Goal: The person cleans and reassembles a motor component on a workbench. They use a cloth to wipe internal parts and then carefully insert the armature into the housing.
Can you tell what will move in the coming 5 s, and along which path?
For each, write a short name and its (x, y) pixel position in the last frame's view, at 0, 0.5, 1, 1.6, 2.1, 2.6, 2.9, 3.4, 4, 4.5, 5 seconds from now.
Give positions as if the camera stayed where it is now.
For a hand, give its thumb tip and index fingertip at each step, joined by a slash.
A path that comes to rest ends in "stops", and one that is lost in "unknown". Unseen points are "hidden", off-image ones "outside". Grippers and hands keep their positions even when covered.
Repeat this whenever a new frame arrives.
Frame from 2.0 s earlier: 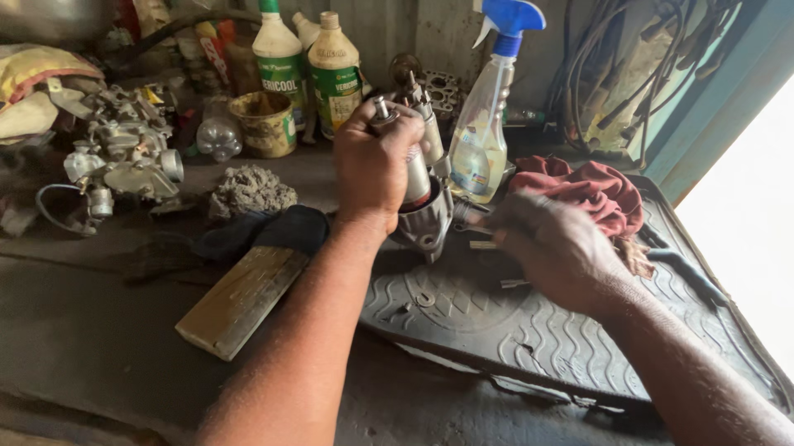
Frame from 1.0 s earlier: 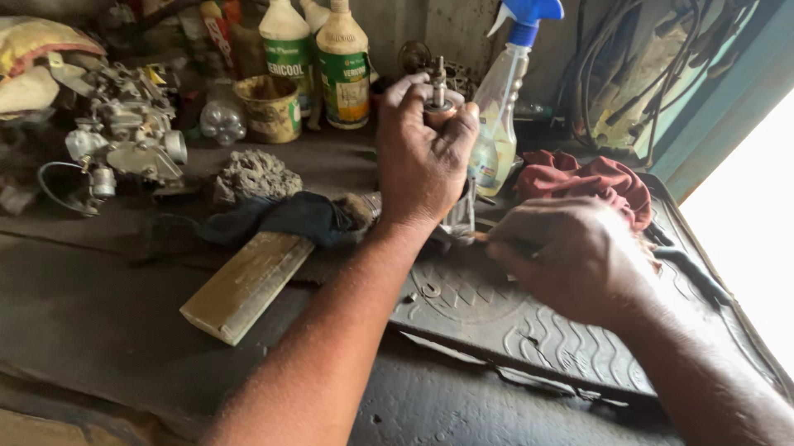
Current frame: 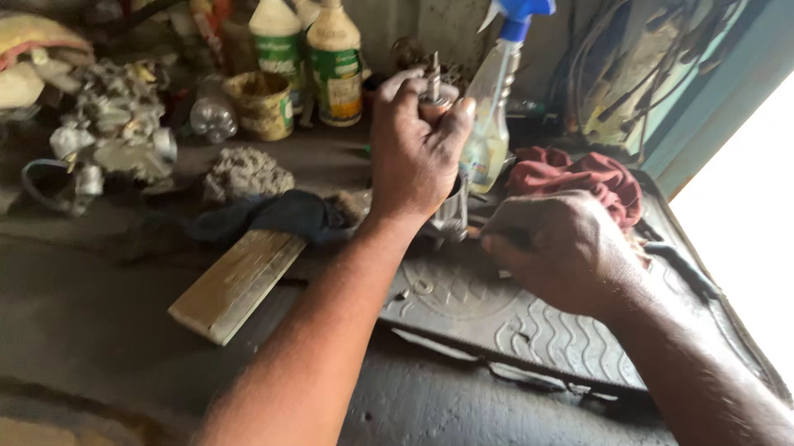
starter motor assembly with armature: (449, 196) (436, 175) (428, 172) (434, 173) (433, 173) (429, 171) (428, 171) (439, 167) (439, 172) (442, 175) (435, 175)
small wire brush: (478, 233) (498, 191) (484, 229) (487, 202) (480, 203) (481, 192) (471, 209) (478, 201) (515, 174) (526, 187) (510, 193)
left hand: (470, 105)/(449, 98) (445, 106)/(445, 110) (424, 98)/(421, 101) (433, 97)/(419, 95) (436, 100)/(425, 100) (424, 105)/(422, 100) (432, 102)/(424, 101) (440, 96)/(425, 92) (439, 101)/(424, 90) (443, 105)/(427, 95) (432, 108)/(425, 108)
right hand: (497, 228)/(500, 228) (521, 207)/(522, 203) (488, 236)/(484, 217) (476, 243)/(469, 226) (475, 229)/(469, 217) (493, 207)/(488, 193) (483, 216)/(476, 203) (488, 217)/(486, 204) (503, 195)/(502, 188) (499, 192)/(516, 185) (480, 199)/(501, 185)

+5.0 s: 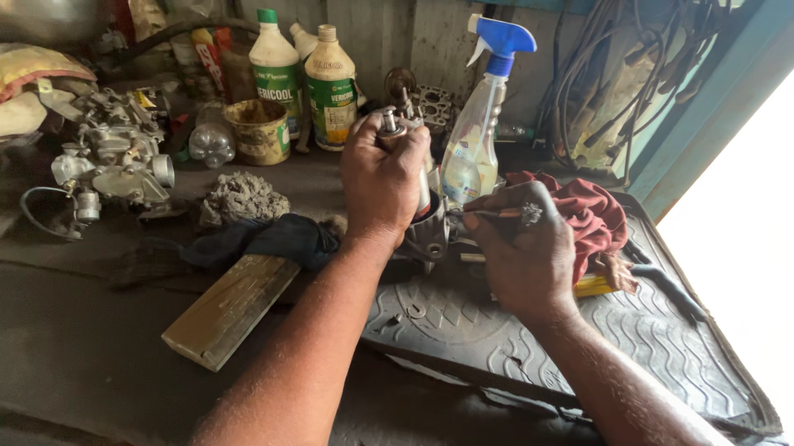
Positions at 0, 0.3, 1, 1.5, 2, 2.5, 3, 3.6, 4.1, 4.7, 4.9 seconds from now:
small wire brush: (499, 213) (493, 205) (482, 192) (490, 194) (505, 188) (482, 199) (494, 203) (482, 203) (480, 201) (484, 202) (487, 196)
left hand: (422, 132)/(416, 132) (434, 130)/(423, 126) (435, 130)/(427, 126) (432, 131)/(424, 124) (425, 131)/(419, 137) (436, 134)/(419, 115) (439, 131)/(432, 126) (435, 132)/(432, 139) stops
right hand: (469, 219)/(489, 206) (469, 211)/(484, 195) (461, 212)/(478, 196) (467, 214)/(477, 198) (478, 198)/(495, 181) (461, 214)/(479, 198) (467, 215)/(482, 199) (458, 214)/(478, 197) (461, 219)/(479, 202) (462, 220)/(478, 204) (465, 225)/(481, 213)

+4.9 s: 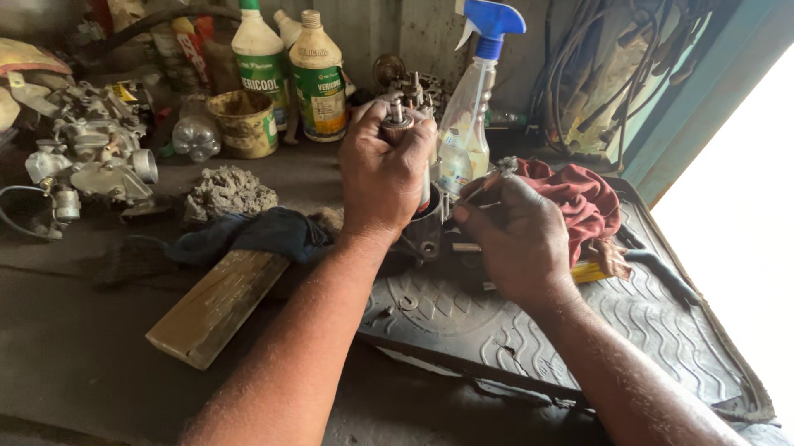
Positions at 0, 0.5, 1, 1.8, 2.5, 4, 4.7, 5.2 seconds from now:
small wire brush: (481, 187) (505, 191) (496, 190) (477, 195) (491, 190) (485, 192) (490, 206) (480, 202)
left hand: (426, 122)/(420, 127) (415, 119)/(412, 119) (415, 127)/(412, 127) (411, 126)/(410, 125) (409, 115)/(404, 116) (427, 130)/(423, 128) (411, 116)/(407, 120) (409, 117)/(403, 124)
right hand: (459, 218)/(475, 206) (483, 209)/(482, 193) (470, 212)/(471, 202) (456, 212)/(459, 201) (466, 213)/(470, 204) (458, 213)/(466, 199) (463, 221)/(464, 209) (457, 216)/(462, 205)

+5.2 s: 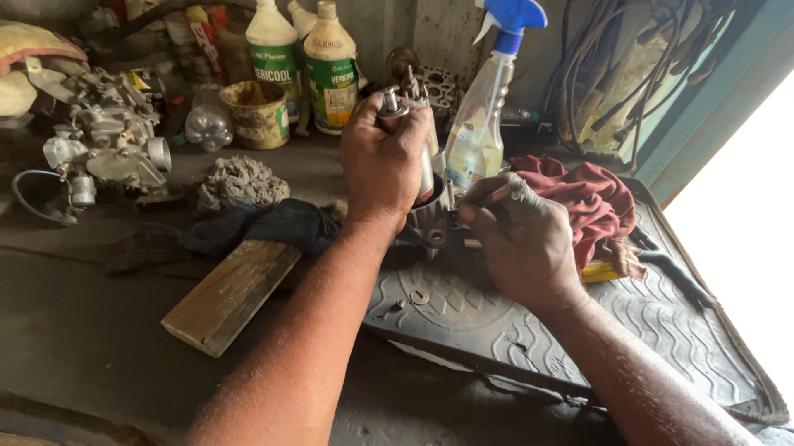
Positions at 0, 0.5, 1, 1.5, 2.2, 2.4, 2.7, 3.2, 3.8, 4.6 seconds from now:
small wire brush: (491, 198) (497, 186) (491, 190) (484, 190) (486, 196) (539, 182) (526, 187) (497, 191) (504, 201) (504, 199)
left hand: (422, 110)/(415, 117) (424, 110)/(421, 113) (425, 112)/(423, 112) (422, 108)/(420, 116) (411, 110)/(410, 111) (406, 112)/(404, 109) (410, 119)/(412, 112) (422, 122)/(420, 120) (420, 123)/(423, 120) (428, 126)/(430, 122)
right hand: (467, 211)/(472, 200) (470, 208)/(477, 196) (464, 210)/(471, 202) (460, 208)/(466, 201) (458, 223)/(467, 209) (508, 195)/(510, 182) (498, 199)/(497, 187) (479, 203)/(485, 198) (477, 219)/(480, 208) (478, 207)/(487, 193)

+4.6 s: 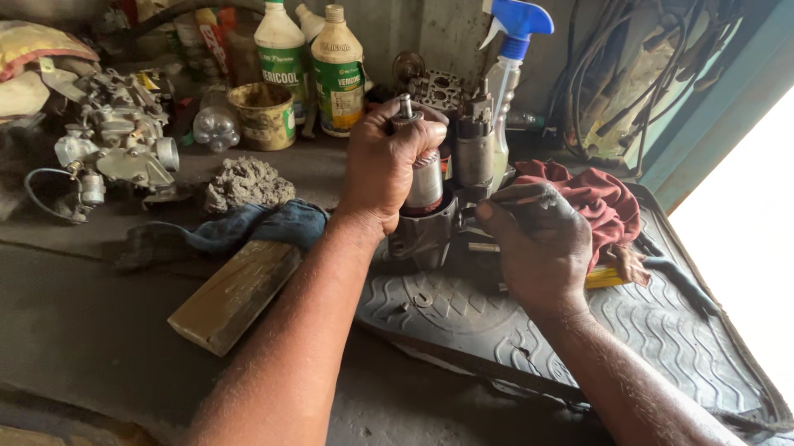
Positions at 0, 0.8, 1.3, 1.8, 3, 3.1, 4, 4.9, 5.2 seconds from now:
starter motor assembly with armature: (433, 185) (434, 189) (433, 185) (426, 185) (405, 182) (403, 179) (426, 179) (401, 186) (407, 184)
small wire brush: (509, 202) (501, 201) (480, 210) (541, 194) (502, 205) (491, 201) (479, 187) (471, 211) (461, 207)
left hand: (435, 129)/(438, 126) (439, 134)/(441, 133) (436, 133)/(439, 130) (423, 128)/(425, 126) (386, 125)/(379, 131) (383, 126)/(377, 129) (414, 121)/(411, 124) (371, 127)/(369, 135) (376, 125)/(381, 128)
right hand: (483, 210)/(492, 196) (474, 216)/(476, 198) (465, 217)/(470, 207) (510, 211)/(517, 201) (486, 219)/(479, 219) (485, 221)/(486, 227) (494, 209)/(486, 190) (484, 215)/(485, 208) (473, 214)/(470, 215)

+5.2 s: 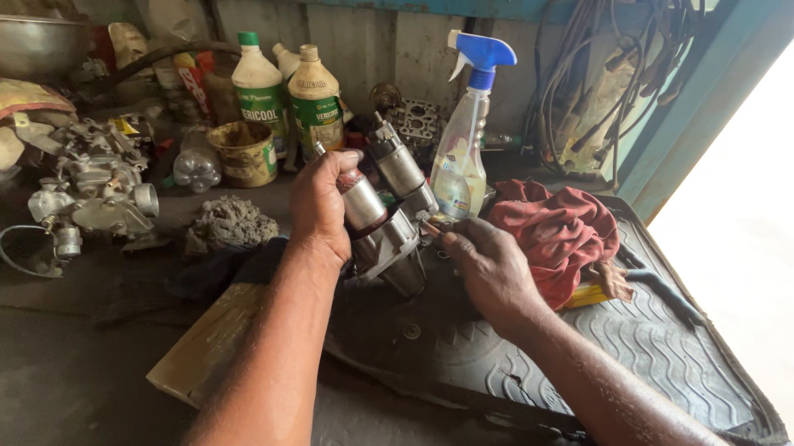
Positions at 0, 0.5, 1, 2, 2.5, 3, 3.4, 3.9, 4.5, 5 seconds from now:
starter motor assembly with armature: (382, 211) (394, 210) (394, 211) (397, 210) (398, 208) (392, 209) (386, 207) (391, 212) stops
small wire brush: (435, 230) (445, 228) (448, 230) (452, 228) (451, 228) (445, 226) (460, 236) (444, 233) (451, 245) (445, 262)
left hand: (346, 156)/(352, 158) (377, 152)/(375, 154) (377, 153)/(377, 155) (381, 152)/(383, 155) (380, 155)/(381, 156) (371, 158)/(370, 155) (363, 154)/(364, 155) (372, 159)/(375, 158) stops
right hand: (446, 237)/(446, 237) (451, 239)/(453, 230) (461, 250)/(452, 233) (463, 246)/(459, 234) (456, 238)/(456, 227) (453, 238)/(452, 227) (466, 252)/(467, 239) (444, 255)/(443, 243) (445, 252)/(446, 248) (446, 265)/(440, 242)

